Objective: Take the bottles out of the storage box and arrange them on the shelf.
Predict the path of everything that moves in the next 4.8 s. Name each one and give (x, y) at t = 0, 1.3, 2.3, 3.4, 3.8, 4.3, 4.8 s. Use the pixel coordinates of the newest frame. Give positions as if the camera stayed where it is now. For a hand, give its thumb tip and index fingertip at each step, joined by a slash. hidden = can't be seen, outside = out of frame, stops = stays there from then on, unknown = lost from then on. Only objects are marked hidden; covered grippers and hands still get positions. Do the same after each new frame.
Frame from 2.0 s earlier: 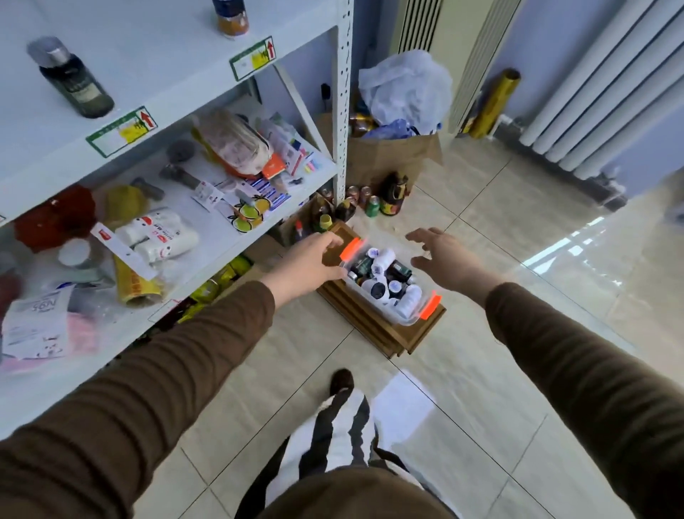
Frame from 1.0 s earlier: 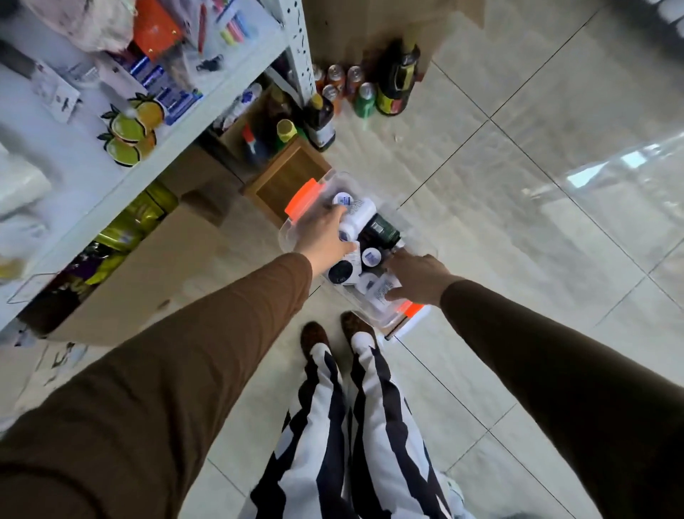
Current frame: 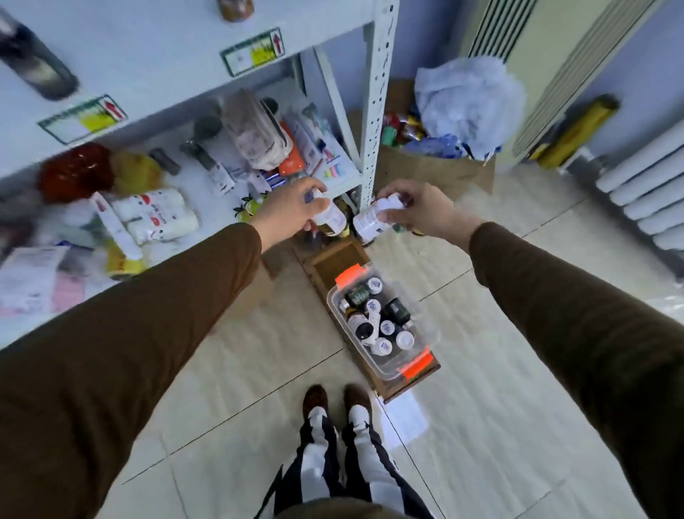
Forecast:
white bottle with brown-gold label: (328, 215) outside outside outside outside outside outside
white bottle with blue label: (376, 217) outside outside outside stops
left hand: (327, 199)/(326, 192) outside outside outside outside outside outside
right hand: (379, 218)/(383, 204) outside outside outside outside outside outside

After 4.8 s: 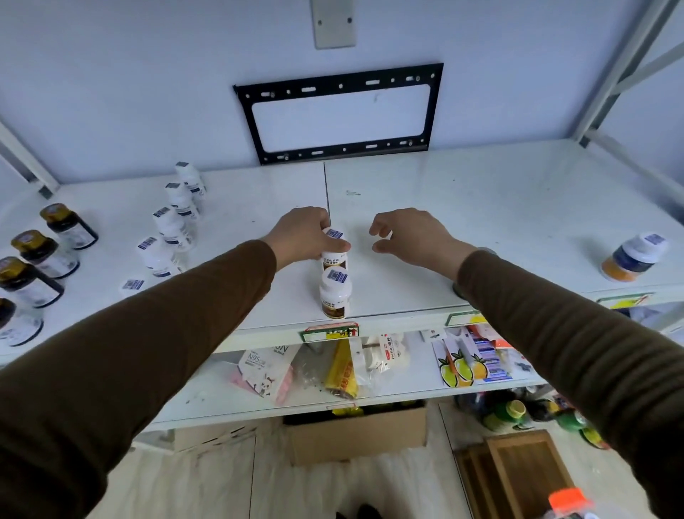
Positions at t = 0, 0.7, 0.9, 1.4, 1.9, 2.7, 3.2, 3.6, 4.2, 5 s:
amber bottle with gold cap: hidden hidden hidden outside outside outside outside outside outside (625, 511)
left hand: (349, 245)/(327, 237) (349, 260)/(347, 226) (392, 324)/(395, 282) outside/(588, 470) outside outside outside outside outside (601, 477)/(595, 454)
right hand: (374, 245)/(374, 234) (414, 291)/(416, 263) (475, 363)/(478, 321) outside outside outside outside outside outside outside

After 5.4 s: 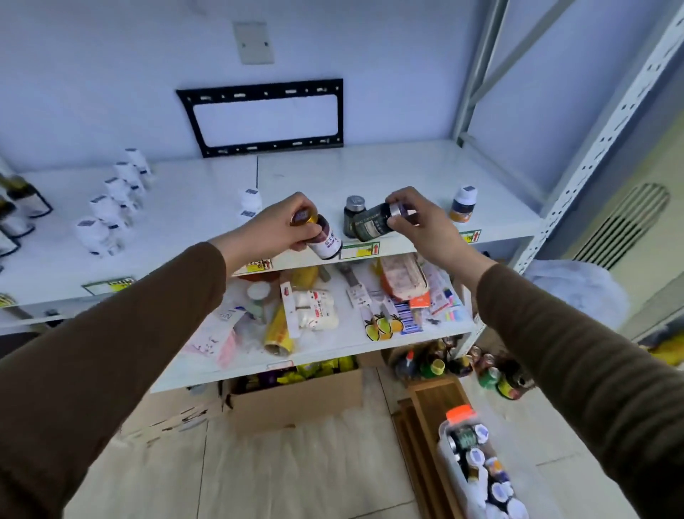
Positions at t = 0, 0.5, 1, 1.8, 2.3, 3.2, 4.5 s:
amber bottle with gold cap: (318, 234) (290, 175) (299, 173) (251, 147) (98, 122) (36, 168) hidden
dark green bottle with silver cap: (376, 222) (346, 164) (347, 195) stops
left hand: (320, 228)/(316, 221) (297, 173)/(291, 160) (302, 172)/(302, 161) (254, 148)/(257, 134) (97, 121)/(107, 106) (35, 165)/(49, 157) (94, 148)/(109, 124)
right hand: (391, 221)/(388, 207) (352, 159)/(352, 144) (349, 192)/(346, 179) (296, 167)/(295, 159) (155, 145)/(155, 138) (71, 161)/(77, 156) (131, 163)/(138, 137)

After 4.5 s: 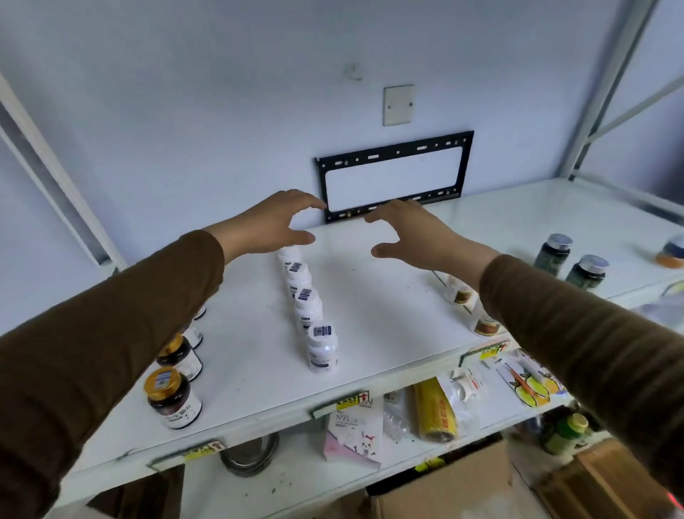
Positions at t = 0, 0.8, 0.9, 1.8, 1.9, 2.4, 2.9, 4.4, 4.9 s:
dark green bottle with silver cap: outside outside outside outside outside outside outside outside (665, 259)
left hand: (313, 236)/(325, 205) (649, 351)/(662, 312) (676, 377)/(683, 338) outside outside outside outside outside outside/(667, 235)
right hand: (372, 250)/(367, 218) outside outside outside outside outside outside outside outside

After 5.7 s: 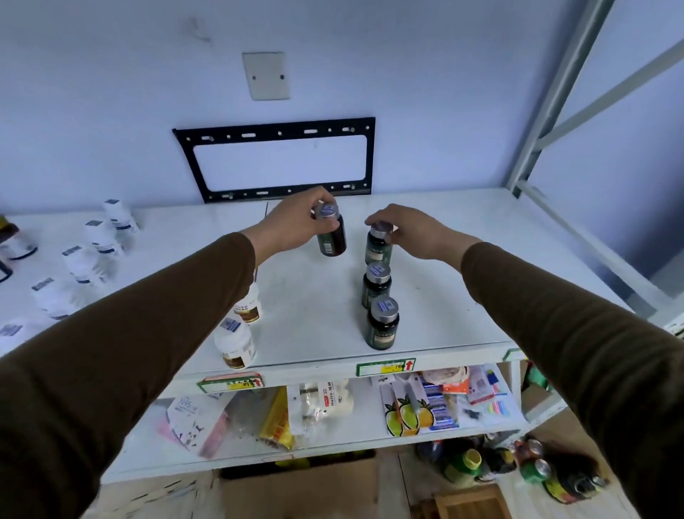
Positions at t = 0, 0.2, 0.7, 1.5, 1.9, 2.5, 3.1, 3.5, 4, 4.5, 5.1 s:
dark green bottle with silver cap: (330, 230) (328, 231) (333, 225) (365, 230) (365, 233) (365, 226) stops
dark green bottle with silver cap: (378, 244) (370, 252) (369, 255) (371, 249) stops
left hand: (339, 223)/(336, 208) (336, 227)/(334, 214) (343, 223)/(339, 209) (385, 225)/(359, 216) (386, 222)/(359, 227) (358, 221)/(356, 195) (442, 432)/(446, 369) outside outside outside outside
right hand: (391, 235)/(371, 226) (379, 245)/(360, 237) (381, 251)/(359, 236) (417, 244)/(408, 238) (416, 245)/(407, 240) (429, 251)/(424, 228) (529, 471)/(520, 408) outside outside outside outside

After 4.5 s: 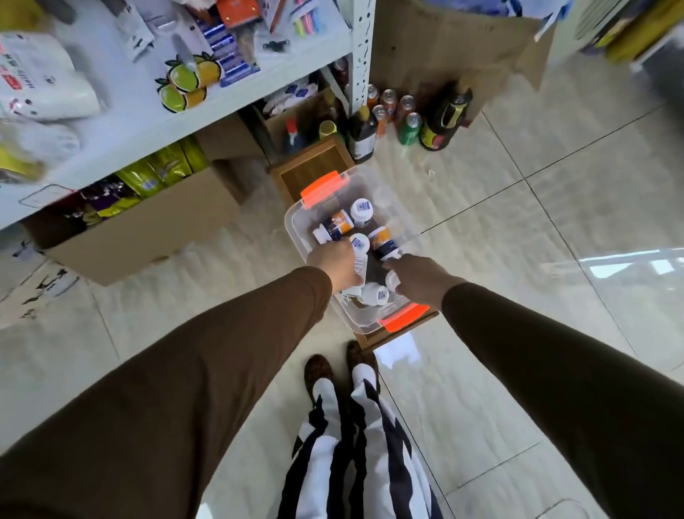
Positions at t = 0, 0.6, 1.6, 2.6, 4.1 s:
white bottle with brown-gold label: (356, 272) (361, 250) hidden hidden outside
white bottle with brown-gold label: (393, 281) (385, 267) hidden hidden hidden
right hand: (399, 284)/(384, 261) (392, 272)/(384, 258) unknown

